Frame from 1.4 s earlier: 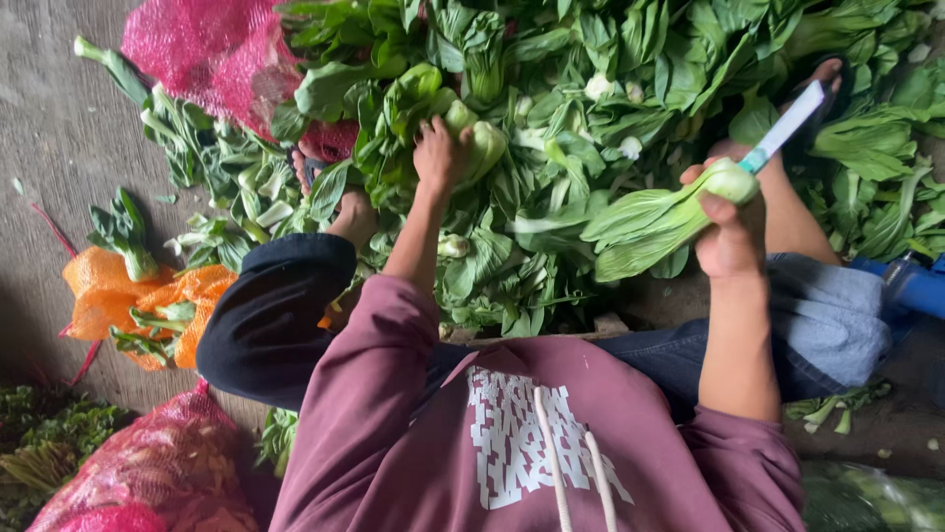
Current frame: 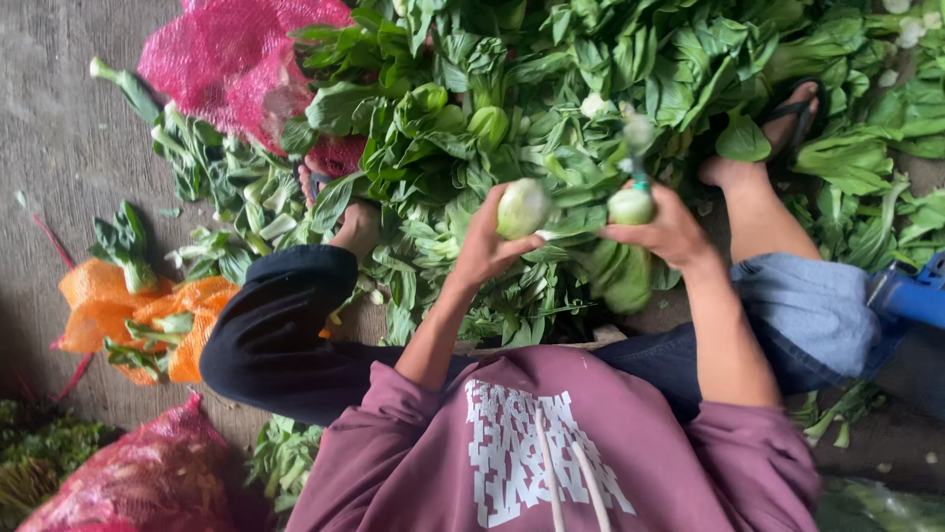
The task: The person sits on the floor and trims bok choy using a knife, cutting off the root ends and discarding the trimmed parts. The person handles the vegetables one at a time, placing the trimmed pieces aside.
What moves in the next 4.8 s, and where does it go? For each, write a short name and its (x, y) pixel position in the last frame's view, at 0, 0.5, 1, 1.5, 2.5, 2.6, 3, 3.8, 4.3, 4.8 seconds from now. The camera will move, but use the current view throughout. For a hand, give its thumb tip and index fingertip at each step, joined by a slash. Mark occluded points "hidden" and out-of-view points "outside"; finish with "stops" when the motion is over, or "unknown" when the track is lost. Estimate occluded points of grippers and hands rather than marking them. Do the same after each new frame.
knife with teal handle: (636, 160) (717, 181) (682, 204) (680, 193) (676, 168) (667, 148) (589, 170) hidden hidden (530, 215)
slender bok choy: (626, 239) (679, 252) (629, 277) (627, 250) (650, 229) (635, 263) (557, 261) (560, 246) (562, 235) (560, 246)
pale-stemmed bok choy: (520, 214) (623, 277) (564, 275) hidden hidden hidden hidden hidden hidden hidden
large bok choy: hidden hidden (416, 176) (497, 209) (491, 193) (456, 189) (527, 216) (892, 211) hidden hidden
small bok choy: hidden hidden hidden hidden hidden hidden hidden (401, 133) (477, 193) (515, 215)
left hand: (543, 244)/(523, 188) (518, 132)/(498, 125) (434, 187)/(407, 154) (520, 236)/(494, 159) (546, 227)/(491, 156) (529, 205)/(470, 153) (537, 205)/(505, 173) (454, 106)/(410, 86) (504, 212)/(483, 157) (540, 236)/(517, 200)
right hand: (596, 233)/(610, 200) (679, 241)/(650, 218) (656, 258)/(646, 229) (611, 266)/(647, 216) (624, 220)/(658, 179) (629, 246)/(640, 202) (570, 244)/(567, 213) (913, 193)/(931, 157) (566, 252)/(579, 204) (560, 257)/(569, 210)

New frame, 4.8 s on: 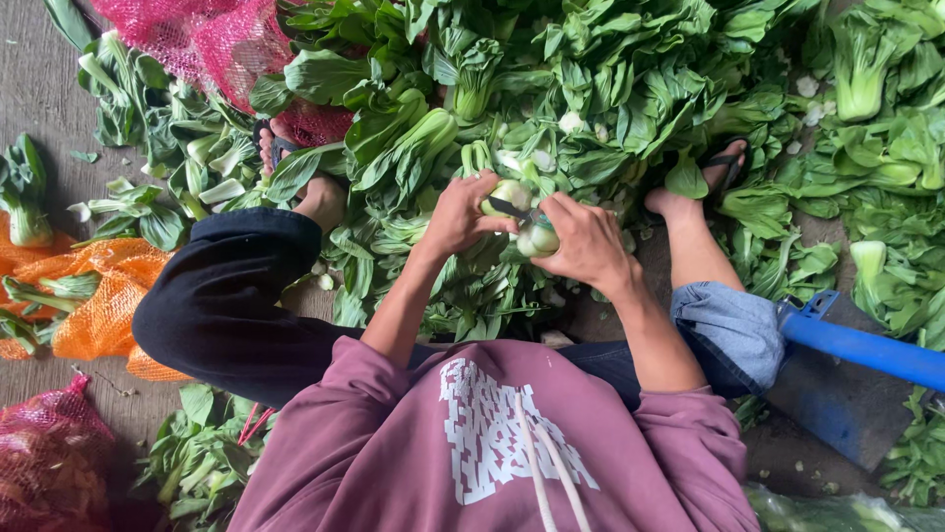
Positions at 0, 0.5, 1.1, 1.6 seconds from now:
knife with teal handle: (514, 211) (592, 181) (594, 215) (522, 216)
slender bok choy: (537, 244) (552, 259) (582, 241) (539, 250)
small bok choy: (499, 210) (532, 221) (534, 230) hidden
thick bok choy: (412, 151) (412, 151) (438, 151) (503, 203)
left hand: (521, 231)/(501, 196) (537, 211)/(527, 181) (458, 173)/(435, 127) (525, 241)/(500, 169)
right hand: (536, 254)/(551, 211) (562, 234)/(567, 210) (558, 252)/(583, 214) (532, 265)/(552, 225)

